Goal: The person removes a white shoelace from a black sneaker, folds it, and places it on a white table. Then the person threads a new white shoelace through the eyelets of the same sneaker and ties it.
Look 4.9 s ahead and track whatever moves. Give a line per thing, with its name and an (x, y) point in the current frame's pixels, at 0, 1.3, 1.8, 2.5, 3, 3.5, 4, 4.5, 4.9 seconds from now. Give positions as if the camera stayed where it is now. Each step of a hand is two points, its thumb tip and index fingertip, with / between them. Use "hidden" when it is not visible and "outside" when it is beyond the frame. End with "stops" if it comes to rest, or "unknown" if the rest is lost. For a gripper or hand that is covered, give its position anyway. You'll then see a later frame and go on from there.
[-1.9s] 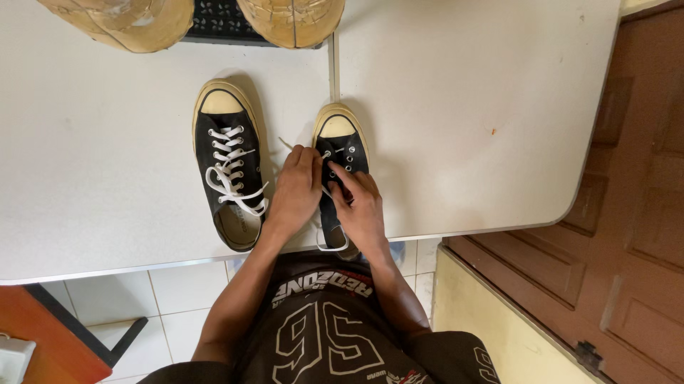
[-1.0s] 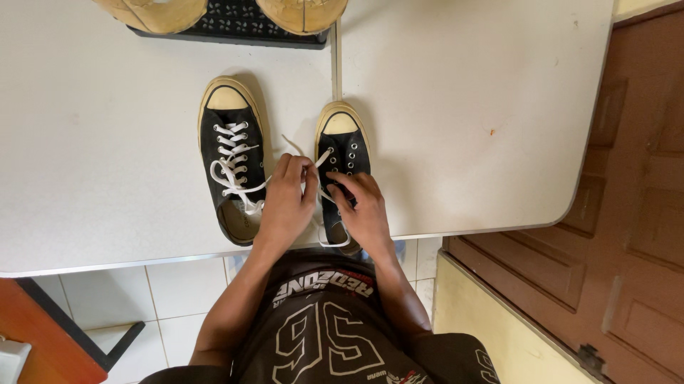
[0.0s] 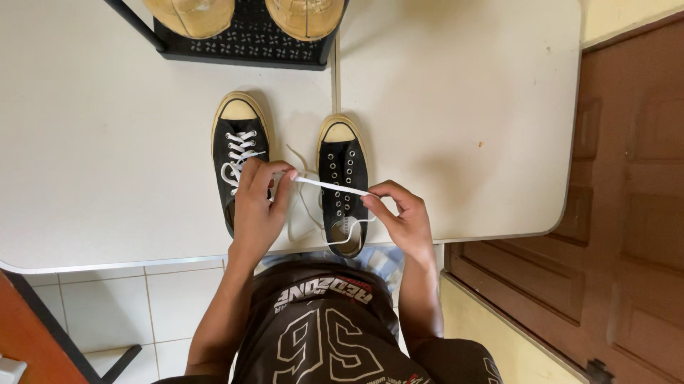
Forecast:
white shoelace: (324, 187) (330, 168) (352, 176) (341, 167) (342, 172) (371, 136) (438, 108) (383, 143) (348, 161)
left hand: (295, 175)/(290, 171) (287, 167)/(282, 161) (345, 187)/(340, 176) (341, 183)/(343, 156) (298, 159)/(302, 162) (351, 192)/(343, 200) (315, 139)/(315, 158) (318, 160)/(306, 131) (355, 178)/(366, 145)
right hand: (367, 200)/(366, 197) (386, 175)/(388, 169) (363, 180)/(366, 171) (367, 174)/(368, 167) (386, 179)/(387, 180) (422, 119)/(414, 113) (650, 89)/(603, 101) (460, 129)/(448, 129) (370, 172)/(367, 163)

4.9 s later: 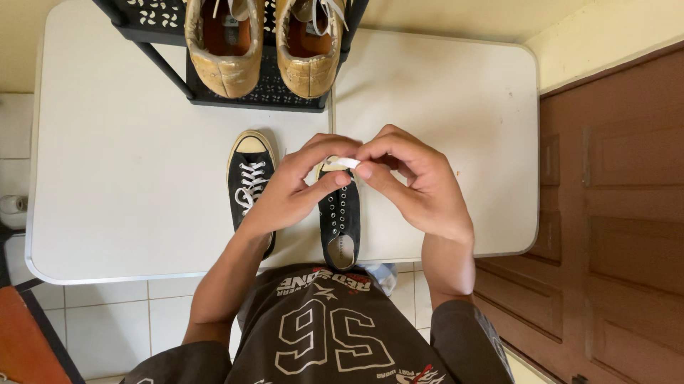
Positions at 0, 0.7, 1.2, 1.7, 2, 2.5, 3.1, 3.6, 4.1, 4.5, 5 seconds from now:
white shoelace: (344, 163) (342, 157) (384, 140) (373, 132) (355, 131) (335, 145) (338, 144) (338, 119) (340, 117) (341, 113) (338, 110)
left hand: (350, 178)/(358, 153) (322, 160)/(324, 153) (337, 170)/(336, 176) (309, 153)/(304, 166) (306, 147)/(305, 158) (316, 144)/(314, 156) (326, 119)/(333, 138) (323, 108)/(332, 132) (324, 105)/(334, 131) (322, 104)/(332, 130) (328, 106)/(340, 130)
right hand: (361, 171)/(359, 163) (383, 161)/(374, 165) (463, 119)/(453, 126) (470, 113)/(460, 117) (439, 120)/(428, 125) (385, 138)/(379, 146) (324, 171)/(315, 165) (314, 176)/(309, 172) (310, 174)/(306, 170) (310, 171)/(306, 165) (325, 180)/(321, 160)

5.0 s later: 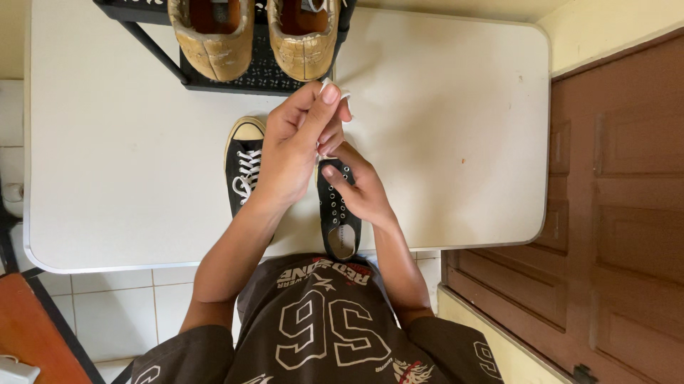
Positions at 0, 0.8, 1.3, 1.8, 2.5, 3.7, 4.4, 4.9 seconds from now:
white shoelace: (339, 96) (311, 132) (345, 157) (350, 162) (362, 148) (358, 140) (384, 135) (393, 136)
left hand: (327, 91)/(339, 117) (270, 94)/(291, 108) (305, 140)/(311, 173) (354, 181)/(351, 161) (345, 160)/(338, 156) (373, 174)/(368, 140) (363, 162)/(357, 171) (339, 146)/(338, 172)
right hand: (325, 170)/(321, 148) (356, 168)/(349, 168) (359, 164)/(350, 162) (364, 168)/(359, 164) (382, 161)/(378, 148) (370, 144)/(370, 142) (423, 116)/(419, 112) (455, 124)/(448, 124)

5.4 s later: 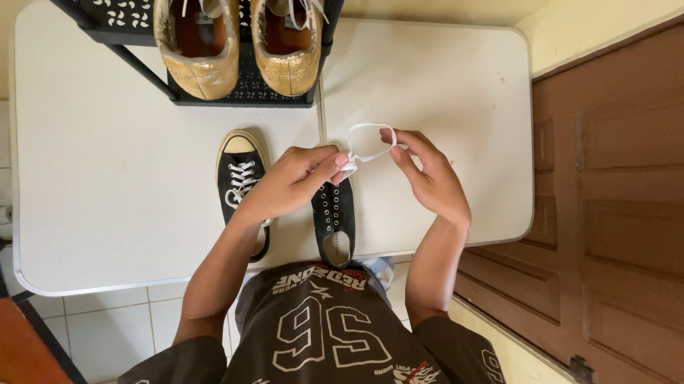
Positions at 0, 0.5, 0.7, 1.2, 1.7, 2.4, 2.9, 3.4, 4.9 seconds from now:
white shoelace: (358, 157) (351, 165) (351, 162) (345, 156) (346, 152) (355, 147) (349, 147) (344, 146) (368, 129)
left hand: (343, 157)/(336, 179) (346, 158)/(343, 176) (343, 156)/(345, 165) (331, 144)/(331, 162) (336, 167)/(335, 169) (343, 140)/(356, 144) (344, 139)/(357, 133) (337, 130)/(351, 137) (368, 85)/(357, 94)
right hand: (394, 147)/(386, 133) (376, 148)/(396, 97) (344, 176)/(341, 136) (333, 170)/(342, 161) (367, 155)/(357, 145) (320, 180)/(341, 138) (321, 176)/(332, 137) (326, 165)/(328, 144) (391, 138)/(367, 147)

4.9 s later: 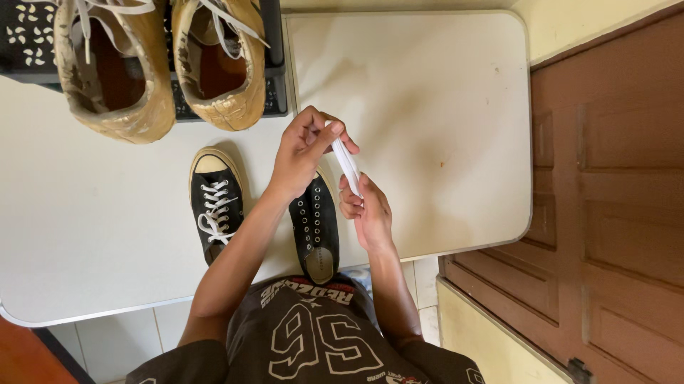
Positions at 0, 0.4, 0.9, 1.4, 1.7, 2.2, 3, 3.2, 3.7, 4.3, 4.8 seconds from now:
black low-top sneaker with cream toe cap: (314, 222) (314, 222) (314, 222) (314, 222) (314, 222) (314, 222) (314, 222) (314, 222) (314, 222) (314, 222) (327, 199)
white shoelace: (345, 160) (367, 121) (389, 75) (394, 71) (392, 71) (394, 66) (398, 76) stops
left hand: (335, 126)/(325, 136) (362, 86)/(349, 79) (389, 40)/(383, 40) (395, 40)/(390, 37) (398, 39)/(393, 37) (395, 30)/(391, 29) (370, 106)/(366, 99) (353, 135)/(351, 127) (323, 206)/(317, 197) (333, 236)/(310, 209) (327, 238)/(312, 206)
right hand: (366, 176)/(342, 185) (383, 141)/(369, 133) (401, 93)/(399, 88) (401, 86)/(405, 82) (398, 88)/(404, 81) (396, 90)/(411, 78) (370, 133)/(381, 117) (359, 155)/(368, 139) (336, 214)/(342, 196) (337, 235)/(342, 206) (347, 229)/(348, 210)

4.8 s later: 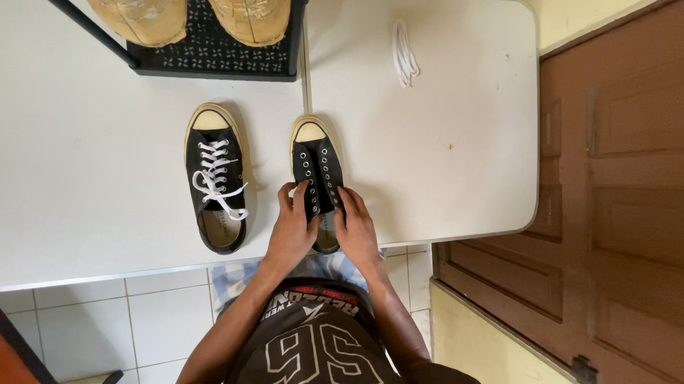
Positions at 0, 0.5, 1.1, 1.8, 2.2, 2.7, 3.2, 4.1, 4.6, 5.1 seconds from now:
black low-top sneaker with cream toe cap: (318, 181) (326, 176) (355, 135) (361, 104) (363, 94) (372, 90) (377, 87) (370, 84) stops
left hand: (317, 217)/(304, 181) (313, 206)/(308, 172) (339, 169)/(340, 131) (352, 112)/(351, 83) (359, 97)/(357, 69) (371, 92)/(369, 62) (380, 91)/(373, 63) (349, 126)/(340, 101) (221, 183)/(206, 160) (165, 215)/(151, 195)
right hand: (339, 209)/(341, 188) (351, 200)/(353, 181) (385, 162)/(386, 145) (391, 110)/(393, 96) (394, 105)/(396, 91) (405, 94)/(406, 80) (407, 88)/(412, 74) (367, 130)/(371, 109) (256, 184)/(253, 162) (200, 222)/(197, 195)

